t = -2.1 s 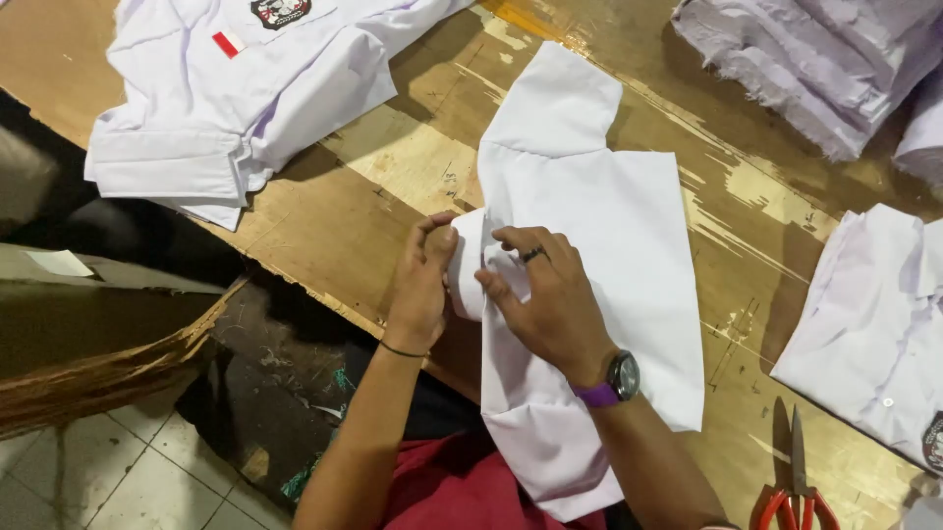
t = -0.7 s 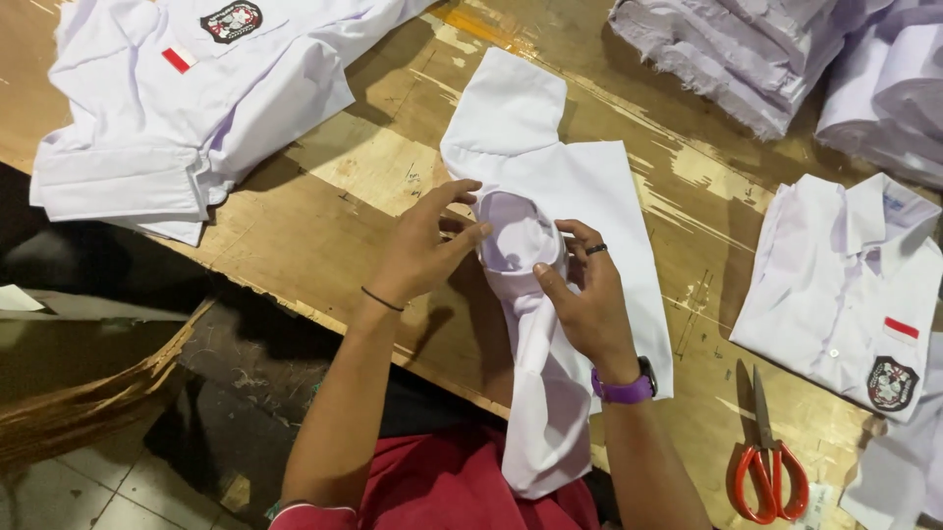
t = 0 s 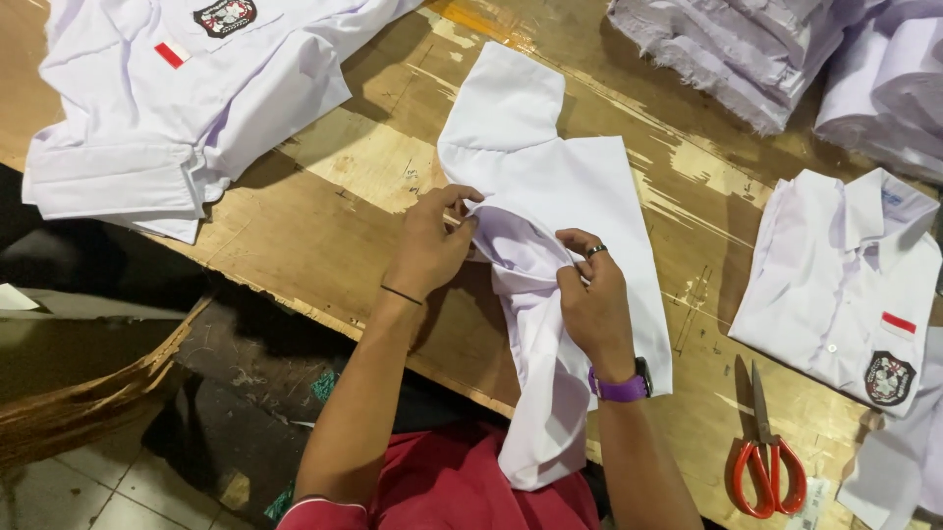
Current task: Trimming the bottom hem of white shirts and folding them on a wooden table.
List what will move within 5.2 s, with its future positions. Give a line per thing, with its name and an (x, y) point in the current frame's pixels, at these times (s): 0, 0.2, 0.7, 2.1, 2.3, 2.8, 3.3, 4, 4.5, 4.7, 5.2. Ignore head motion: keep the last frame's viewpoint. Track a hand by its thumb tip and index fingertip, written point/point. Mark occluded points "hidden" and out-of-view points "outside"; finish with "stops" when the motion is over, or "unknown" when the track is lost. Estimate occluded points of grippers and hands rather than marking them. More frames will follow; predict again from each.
white short-sleeved shirt: (567, 262) (567, 261) (564, 269) (535, 299) (525, 299) (522, 298) (518, 295) (569, 329) (549, 259) (546, 259) (549, 236)
left hand: (470, 221)/(480, 202) (463, 225)/(482, 199) (443, 222)/(471, 191) (441, 254)/(427, 239) (431, 261)/(415, 235) (473, 149)/(447, 158) (419, 148)/(431, 134) (389, 113)/(393, 121) (442, 44)/(442, 36) (449, 82)/(447, 75) (482, 29)/(471, 45)
right hand: (570, 277)/(558, 240) (568, 282)/(552, 243) (470, 344)/(476, 272) (668, 288)/(648, 297) (634, 276)/(622, 268) (623, 231)/(621, 209) (672, 260)/(672, 226) (783, 429)/(835, 421) (775, 226)/(781, 230) (738, 212)/(735, 232) (720, 211)/(729, 215)

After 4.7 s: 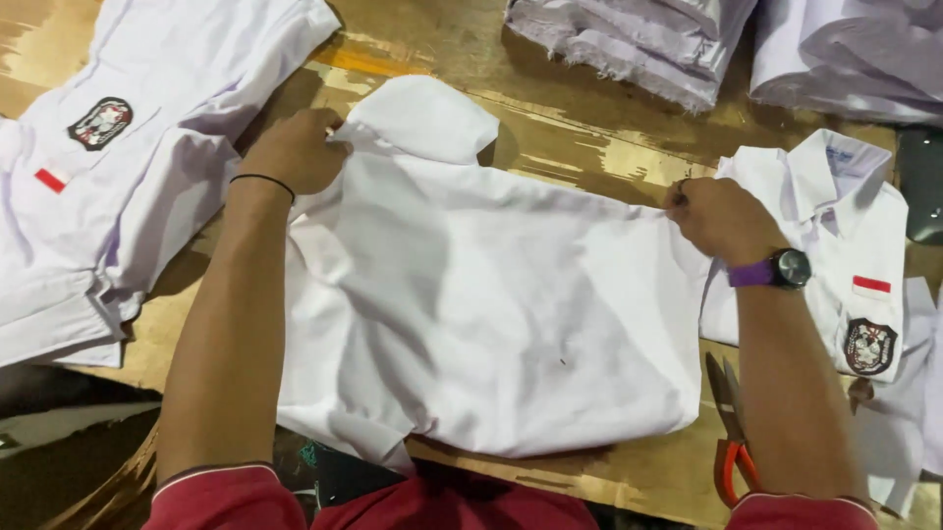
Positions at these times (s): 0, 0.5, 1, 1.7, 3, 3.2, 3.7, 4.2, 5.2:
white short-sleeved shirt: (494, 294) (490, 272) (481, 262) (460, 287) (467, 294) (468, 292) (473, 292) (478, 300) (486, 298)
left hand: (342, 146)/(343, 134) (367, 79)/(361, 97) (442, 222)/(443, 171) (516, 383)/(510, 322) (558, 410)/(551, 409) (610, 480)/(605, 484) outside (292, 433)/(277, 441) (269, 211)/(275, 209)
right hand: (681, 208)/(682, 229) (662, 211)/(673, 212) (598, 296)/(616, 251) (570, 441)/(548, 428) (709, 446)/(699, 435) (717, 451)/(711, 436) (668, 428)/(690, 397) (682, 416)/(694, 409) (661, 426)/(690, 411)

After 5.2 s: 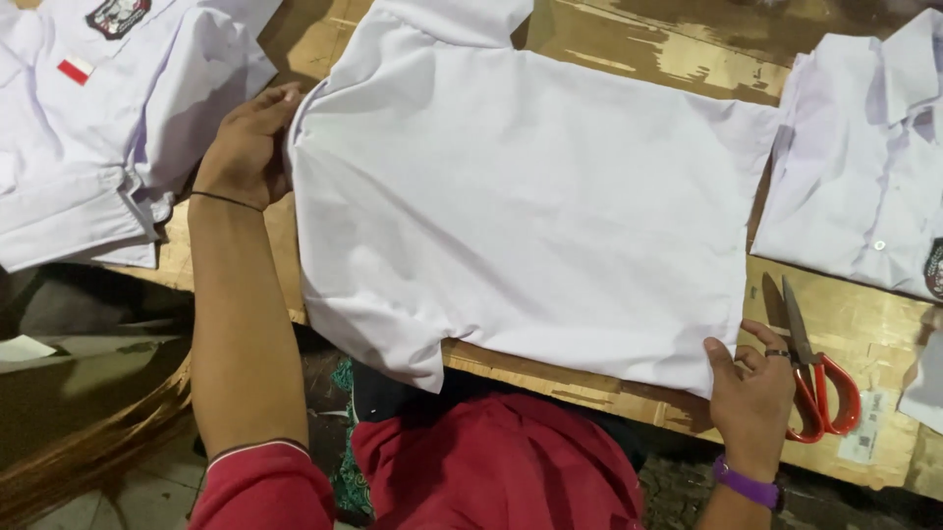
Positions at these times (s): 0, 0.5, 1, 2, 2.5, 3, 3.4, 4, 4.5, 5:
white short-sleeved shirt: (523, 206) (525, 202) (510, 209) (525, 219) (524, 216) (526, 212) (531, 196) (542, 194) (535, 194) (530, 196)
left hand: (295, 95)/(302, 94) (285, 206)/(275, 216) (311, 273)/(287, 280) (306, 161)/(298, 140) (259, 256)/(254, 261) (317, 334)/(292, 376) (305, 214)/(317, 207) (340, 188)/(320, 156) (327, 184)/(320, 211) (326, 208)/(309, 233)
right hand: (709, 339)/(741, 326) (703, 350)/(741, 335) (696, 367)/(738, 360) (612, 330)/(640, 285) (619, 405)/(636, 356) (678, 397)/(675, 389) (706, 346)/(704, 330) (708, 316)/(709, 303) (710, 323)/(729, 311) (715, 316)/(726, 306)

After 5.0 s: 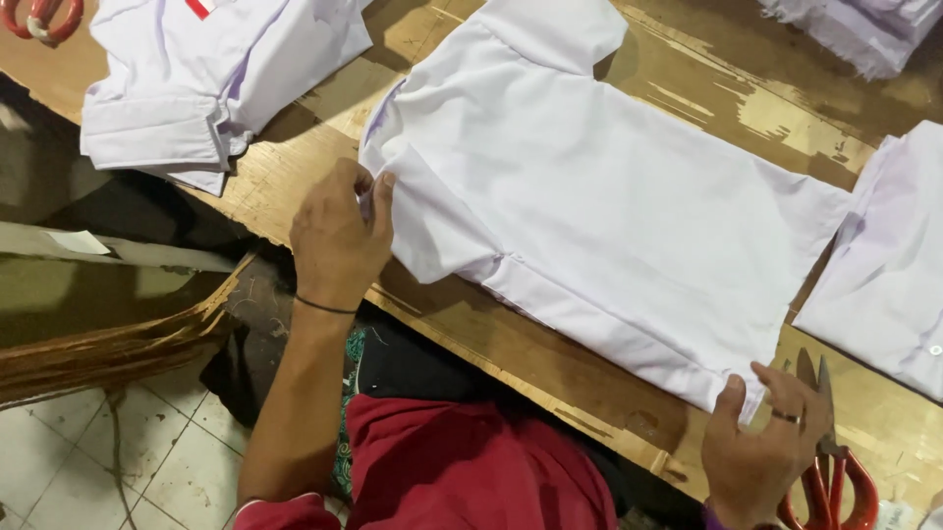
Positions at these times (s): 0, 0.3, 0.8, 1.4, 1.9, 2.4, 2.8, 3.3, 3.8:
white short-sleeved shirt: (582, 213) (583, 214) (587, 217) (583, 203) (574, 208) (571, 199) (574, 196) (568, 195) (571, 187)
left hand: (389, 176)/(368, 197) (405, 187)/(400, 157) (477, 210)/(483, 182) (389, 173)/(359, 149) (378, 199)/(354, 179) (445, 161)/(432, 138) (420, 152)/(404, 153) (410, 163)/(397, 161) (371, 156)/(356, 157)
right hand: (742, 378)/(756, 371) (582, 362)/(590, 338) (588, 338)/(598, 313) (658, 370)/(679, 344) (699, 384)/(721, 361) (758, 390)/(755, 387) (753, 381)/(759, 378) (724, 399)/(748, 386) (776, 404)/(809, 392)

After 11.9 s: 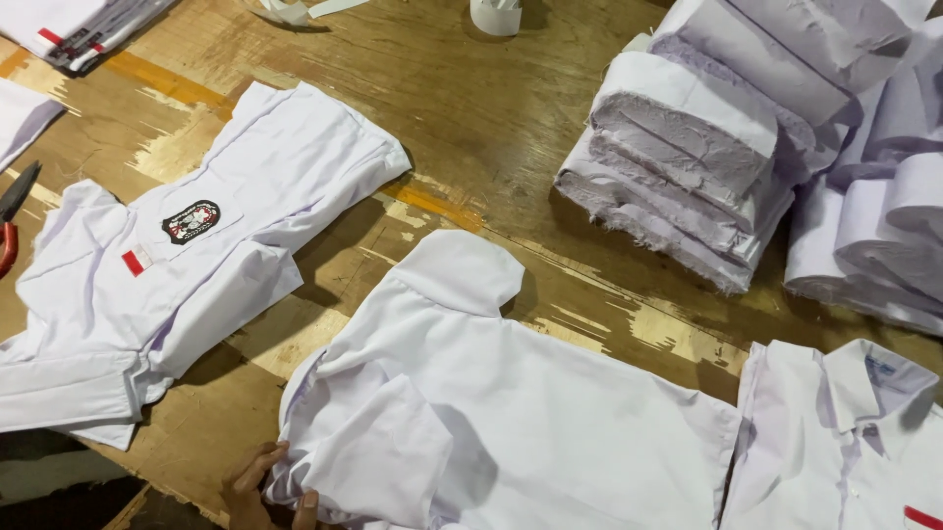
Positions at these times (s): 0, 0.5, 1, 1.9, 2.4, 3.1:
white short-sleeved shirt: (516, 427) (508, 441) (514, 454) (507, 472) (501, 470) (506, 477)
left hand: (312, 489)/(275, 453) (335, 447)/(305, 405) (376, 425)/(377, 407) (371, 405)/(372, 399) (373, 397)/(375, 395) (295, 486)/(279, 469)

